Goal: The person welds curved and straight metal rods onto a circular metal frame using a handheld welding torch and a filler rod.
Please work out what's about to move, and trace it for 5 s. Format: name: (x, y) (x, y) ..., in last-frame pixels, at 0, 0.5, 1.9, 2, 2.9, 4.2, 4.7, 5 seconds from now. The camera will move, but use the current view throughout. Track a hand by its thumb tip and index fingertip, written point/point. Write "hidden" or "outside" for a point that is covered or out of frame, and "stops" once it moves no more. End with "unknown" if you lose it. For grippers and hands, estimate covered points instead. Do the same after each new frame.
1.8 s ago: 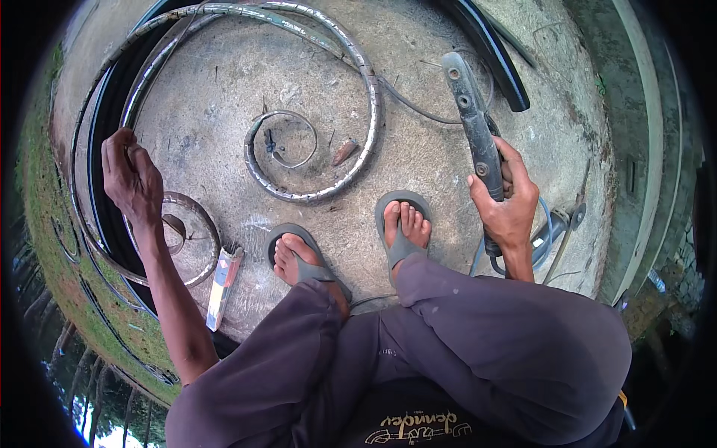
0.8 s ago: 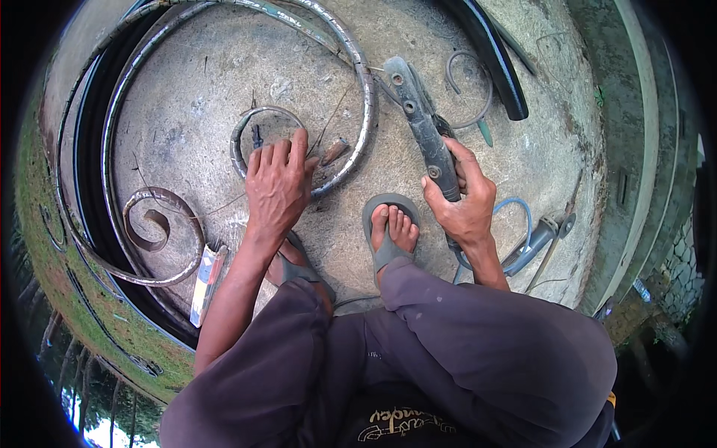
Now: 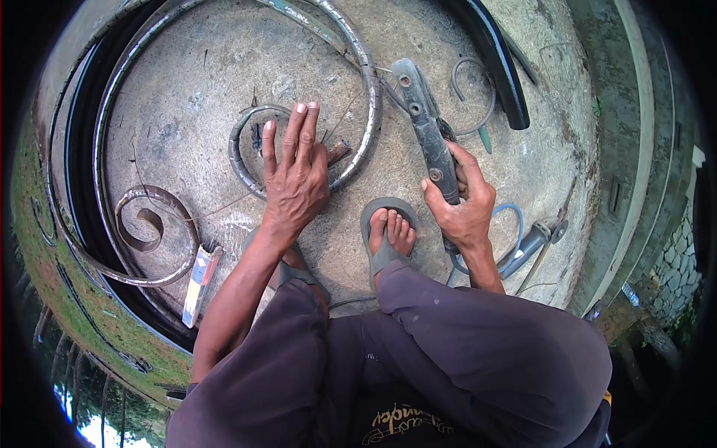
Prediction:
welding electrode holder: (428, 139) (418, 127) (396, 109) (396, 109) (401, 111) (397, 115) stops
thin bent filler wire: (252, 194) (227, 169) (226, 161) stops
left hand: (320, 156)/(314, 156) (288, 146)/(297, 112) (284, 149)/(296, 114) (283, 151)/(296, 115) (285, 151)/(296, 115) (285, 162)/(296, 118) stops
right hand: (428, 184)/(447, 144) (419, 172)/(437, 133) (405, 154)/(419, 115) stops

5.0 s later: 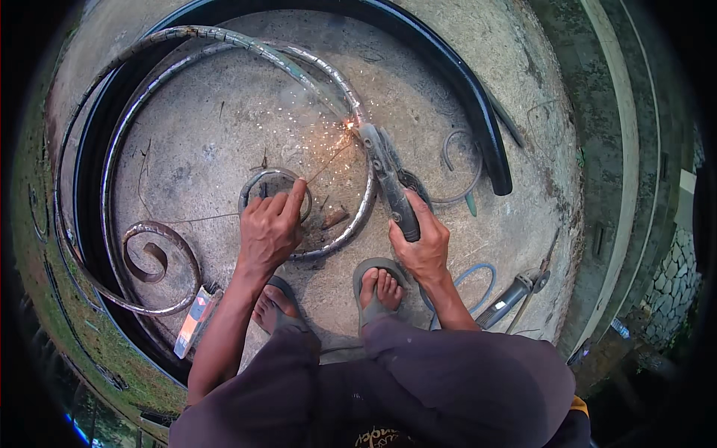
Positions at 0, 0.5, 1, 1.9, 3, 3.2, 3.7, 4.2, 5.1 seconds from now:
welding electrode holder: (390, 183) (390, 183) (393, 183) (390, 183) (389, 182) (389, 182) (406, 192) (392, 180) (389, 180)
thin bent filler wire: (236, 214) (236, 214) (237, 215) (236, 214) (237, 214) (238, 214) (224, 224) (233, 219) (236, 217)
left hand: (287, 217)/(302, 179) (287, 216)/(302, 179) (287, 213)/(301, 180) (289, 214)/(300, 178) (287, 216)/(302, 177) (286, 216)/(301, 178) (276, 208)/(295, 176) (284, 210)/(301, 175) (288, 213)/(303, 176)

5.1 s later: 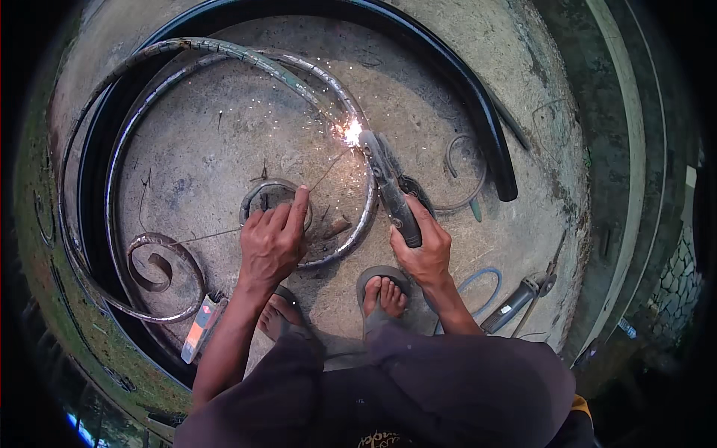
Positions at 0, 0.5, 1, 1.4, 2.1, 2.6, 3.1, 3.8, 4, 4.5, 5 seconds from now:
welding electrode holder: (391, 188) (393, 188) (387, 189) (393, 190) (384, 190) (461, 182) (539, 226) (516, 217) stops
thin bent filler wire: (237, 230) (235, 236) (237, 233) (236, 234) (239, 232) (195, 265) (186, 226) (215, 205) (215, 205) (174, 223) (511, 48)
left hand: (290, 224)/(303, 187) (288, 224)/(304, 190) (289, 222)/(304, 188) (290, 224)/(303, 189) (292, 225)/(305, 187) (253, 238)/(266, 200) (233, 206)/(233, 182) (262, 345)/(261, 326) (261, 415)/(280, 384) (288, 422)/(296, 406) (87, 333)/(71, 316)
right hand: (393, 230)/(408, 195) (396, 229)/(410, 196) (393, 229)/(406, 196) (397, 229)/(411, 197) (394, 228)/(404, 193) (443, 209)/(471, 180) (541, 216)/(536, 216) (267, 60)/(292, 5) (139, 242)/(125, 192) (179, 223)/(179, 211) (525, 120)/(506, 90)

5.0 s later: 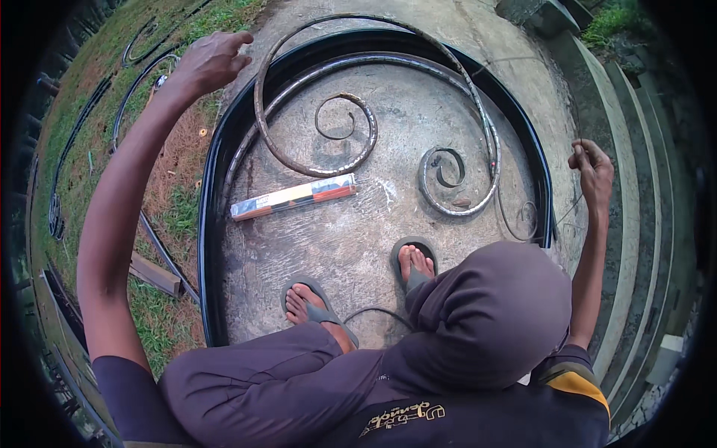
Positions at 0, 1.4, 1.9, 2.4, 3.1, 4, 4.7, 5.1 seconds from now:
notched metal scroll pipe with rusty curl: (347, 16) (117, 33) (115, 69) (115, 98) (532, 95) (479, 104) (455, 104) (446, 104)
left hand: (247, 65)/(246, 46) outside unknown
right hand: (577, 146)/(573, 144) (523, 31)/(540, 26) unknown

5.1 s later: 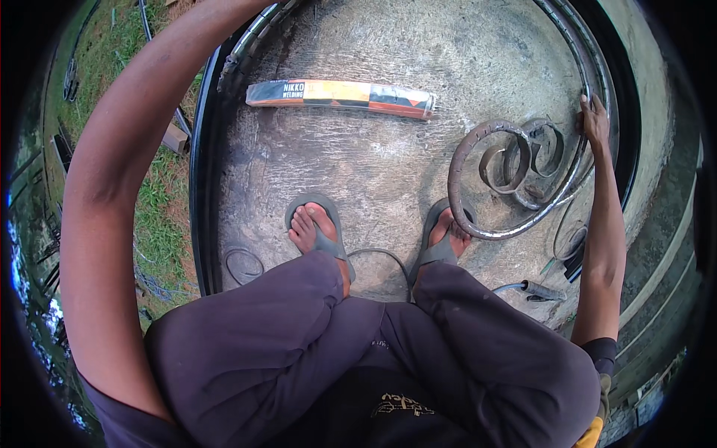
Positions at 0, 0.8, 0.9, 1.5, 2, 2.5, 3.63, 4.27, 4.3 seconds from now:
right hand: (582, 93)/(584, 93) (585, 87)/(596, 82) (584, 90)/(595, 85) (587, 94)/(594, 93) (590, 101)/(597, 101) (581, 99)/(589, 103) (592, 97)/(598, 97) stops

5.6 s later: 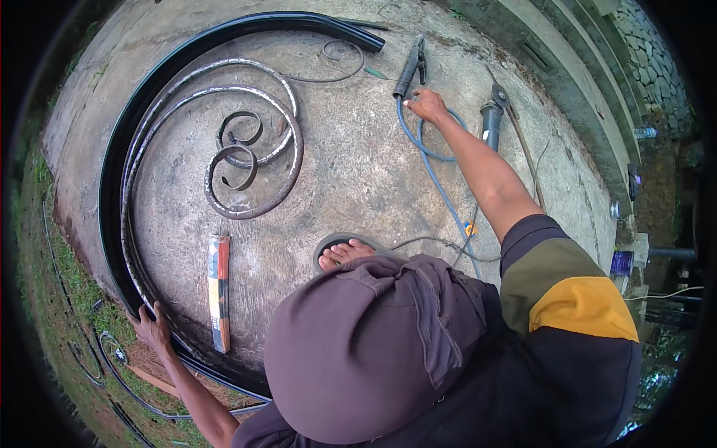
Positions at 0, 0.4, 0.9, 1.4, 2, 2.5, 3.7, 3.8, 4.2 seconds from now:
welding electrode holder: (411, 69) (420, 67) (455, 153) (445, 43) (310, 266) (331, 255) stops
notched metal scroll pipe with rusty curl: (185, 101) (178, 109) (178, 109) (178, 109) (178, 109) (176, 117) (191, 102) stops
left hand: (154, 306)/(140, 307) (167, 367)/(154, 368) (151, 382)/(139, 377) (177, 446)/(165, 443) (148, 372)/(134, 365) (161, 294)/(145, 301) (153, 293)/(145, 293) (154, 293)/(147, 295) (156, 297)/(153, 301)
right hand: (405, 103)/(415, 95) (407, 84)/(413, 86) (464, 179)/(468, 176) (415, 107)/(417, 78) (317, 254)/(298, 256) (287, 165)/(284, 147) (321, 112)/(332, 108) (321, 112)/(332, 108) (318, 111)/(327, 105)

